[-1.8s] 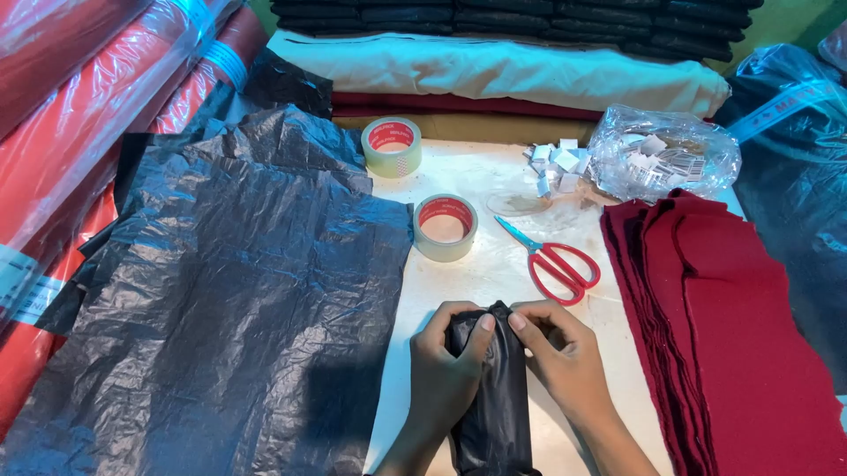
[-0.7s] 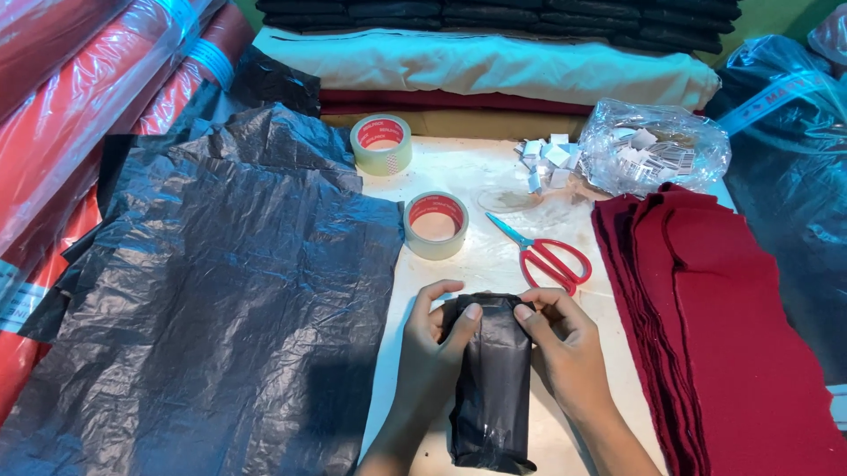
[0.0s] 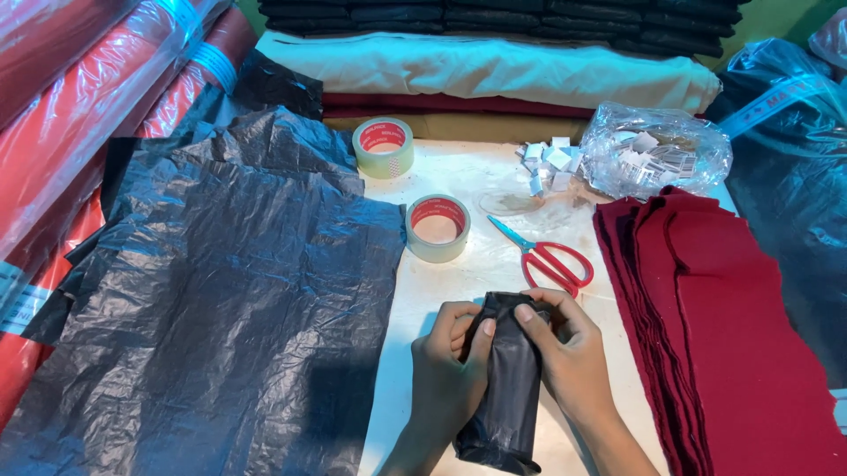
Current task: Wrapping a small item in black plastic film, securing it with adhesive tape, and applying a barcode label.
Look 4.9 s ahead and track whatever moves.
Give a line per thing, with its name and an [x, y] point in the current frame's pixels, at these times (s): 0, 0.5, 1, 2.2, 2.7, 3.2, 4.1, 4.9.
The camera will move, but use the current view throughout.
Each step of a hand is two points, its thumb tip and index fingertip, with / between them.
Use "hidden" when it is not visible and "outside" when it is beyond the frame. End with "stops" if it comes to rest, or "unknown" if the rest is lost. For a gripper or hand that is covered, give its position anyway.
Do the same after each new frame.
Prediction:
black plastic-wrapped package: [504, 383] [507, 386] [506, 399] [499, 398] stops
clear tape roll with red core: [437, 227] [437, 227] [437, 227] [437, 227] [437, 227] [437, 227] [437, 229] [494, 278]
left hand: [491, 323]/[484, 311] [495, 323]/[488, 315] [488, 328]/[491, 314] [475, 325]/[480, 324] [474, 318]/[475, 318] [482, 330]/[484, 319] [477, 331]/[490, 318] [483, 334]/[490, 312]
right hand: [522, 308]/[521, 297] [516, 309]/[518, 300] [509, 324]/[510, 322] [510, 324]/[500, 315] [505, 323]/[498, 308] [511, 339]/[505, 315] [455, 262]/[440, 242] [518, 273]/[509, 277]

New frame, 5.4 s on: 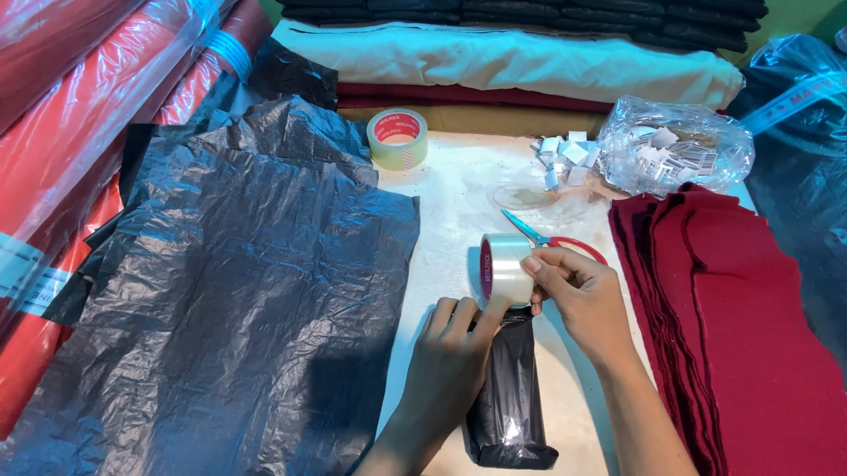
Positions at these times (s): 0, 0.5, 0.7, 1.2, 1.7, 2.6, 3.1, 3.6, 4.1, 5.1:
clear tape roll with red core: [507, 268] [508, 268] [509, 268] [516, 271] [518, 250] [506, 256] [498, 251] [486, 256] stops
left hand: [485, 325]/[509, 291] [485, 327]/[505, 291] [486, 323]/[509, 278] [490, 326]/[486, 300] [486, 314]/[492, 306] [504, 281]/[502, 273] [498, 266]/[508, 257] [502, 281]/[496, 240] [502, 288]/[490, 238] [482, 268]/[488, 252]
right hand: [529, 263]/[519, 262] [529, 261]/[518, 260] [530, 260]/[519, 261] [544, 250]/[534, 266] [529, 270]/[531, 230] [528, 266]/[526, 244] [520, 279]/[519, 239] [511, 276]/[519, 260] [507, 278]/[512, 261] [501, 279]/[502, 266]

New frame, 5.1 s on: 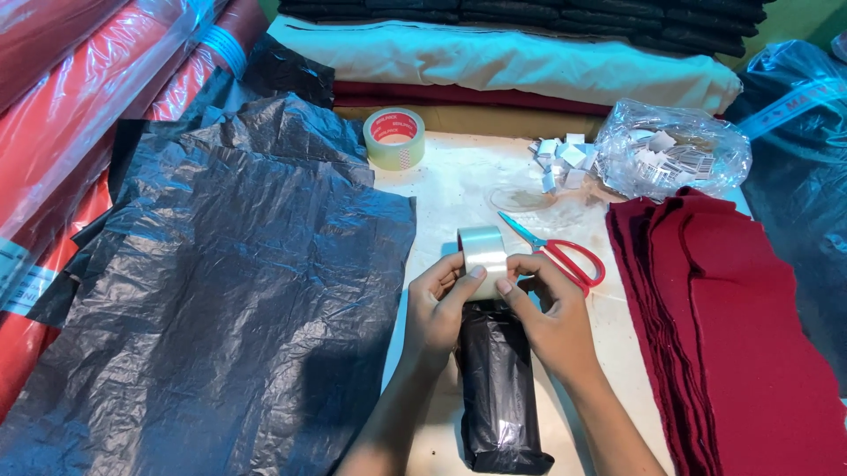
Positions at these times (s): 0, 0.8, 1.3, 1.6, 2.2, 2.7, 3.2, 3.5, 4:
clear tape roll with red core: [482, 260] [491, 252] [504, 235] [496, 230] [499, 245] stops
left hand: [481, 270]/[488, 253] [493, 279]/[502, 259] [495, 276]/[500, 254] [500, 266]/[493, 254] [513, 279]/[508, 272] [520, 284]/[515, 276] [522, 283]/[516, 282] [516, 282]/[510, 282] [520, 283]/[513, 289]
right hand: [501, 281]/[502, 268] [513, 280]/[507, 271] [514, 278]/[497, 266] [525, 258]/[521, 239] [532, 264]/[516, 253] [539, 275]/[526, 256] [539, 277]/[523, 255] [535, 280]/[519, 254] [529, 278]/[522, 256]

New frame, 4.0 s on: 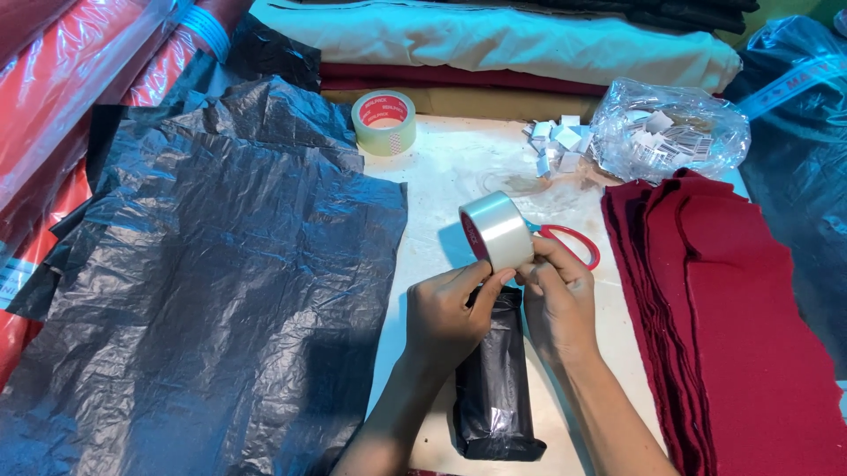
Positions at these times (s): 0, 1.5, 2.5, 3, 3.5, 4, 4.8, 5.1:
clear tape roll with red core: [496, 231] [466, 236] [457, 238] [452, 241] [448, 249] stops
left hand: [512, 272]/[505, 278] [489, 263]/[486, 249] [477, 266]/[466, 233] [466, 258]/[436, 215] [456, 254]/[433, 234] [461, 258]/[463, 240] [462, 258]/[454, 222] [459, 256]/[454, 222]
right hand: [522, 267]/[515, 244] [508, 253]/[505, 238] [500, 267]/[501, 268] [485, 230]/[491, 228] [469, 220]/[463, 214] [467, 216]/[463, 217] [556, 265]/[559, 237] [555, 269]/[560, 232]

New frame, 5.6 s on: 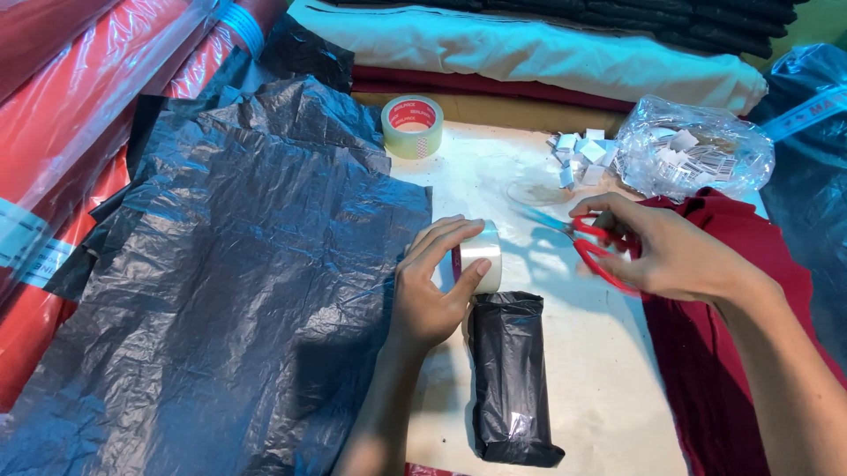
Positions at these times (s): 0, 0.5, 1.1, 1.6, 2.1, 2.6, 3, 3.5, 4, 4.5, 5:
clear tape roll with red core: [478, 257] [476, 259] [474, 261] [476, 258] [478, 256] [481, 248] [495, 224] [503, 223] stops
red-handled scissors: [582, 237] [558, 243] [548, 238] [557, 236] [570, 245] [585, 255] stops
strip of clear tape: hidden hidden hidden [473, 218] [450, 202] [446, 200] [442, 196] [454, 266] [499, 268] [512, 276] [522, 279]
left hand: [486, 260]/[482, 229] [485, 263]/[483, 229] [483, 265]/[481, 229] [484, 263]/[471, 212] [490, 267]/[483, 241] [489, 265]/[472, 222] [458, 242]/[463, 222] [471, 311]/[477, 288] [503, 324]/[514, 299] [518, 349]/[525, 303] [519, 347]/[531, 302]
right hand: [590, 256]/[570, 221] [566, 270]/[555, 220] [565, 255]/[534, 220] [579, 252]/[549, 214] [568, 258]/[579, 225] [504, 240]/[484, 242] [492, 250]/[492, 236] [516, 319]/[513, 293] [520, 321]/[510, 292] [520, 308]/[518, 312] [551, 322]/[522, 318]

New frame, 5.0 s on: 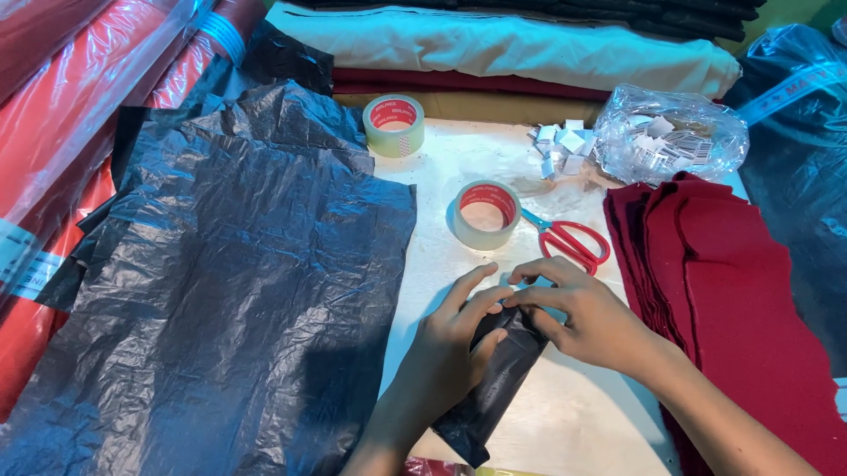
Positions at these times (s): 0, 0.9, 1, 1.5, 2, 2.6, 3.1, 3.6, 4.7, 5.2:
black plastic-wrapped package: [495, 377] [496, 377] [495, 378] [490, 378] [488, 376] [483, 360] stops
strip of clear tape: [503, 268] [515, 274] [513, 281] [514, 304] [550, 347] [507, 312] [474, 317] [471, 308] [481, 302] hidden
left hand: [503, 334]/[511, 290] [501, 339]/[508, 318] [503, 338]/[505, 317] [491, 319]/[502, 306] [487, 318]/[484, 292] [464, 305]/[458, 292] [466, 305]/[467, 301] [466, 297]/[471, 300] [472, 303]/[455, 285] [477, 284]/[482, 296]
right hand: [535, 310]/[506, 307] [523, 275]/[521, 278] [531, 285]/[527, 283] [524, 307]/[536, 317] [560, 344]/[564, 351] [519, 324]/[522, 324] [481, 320]/[498, 324] [480, 310]/[491, 300] [488, 304]/[520, 300] [508, 293]/[507, 289]

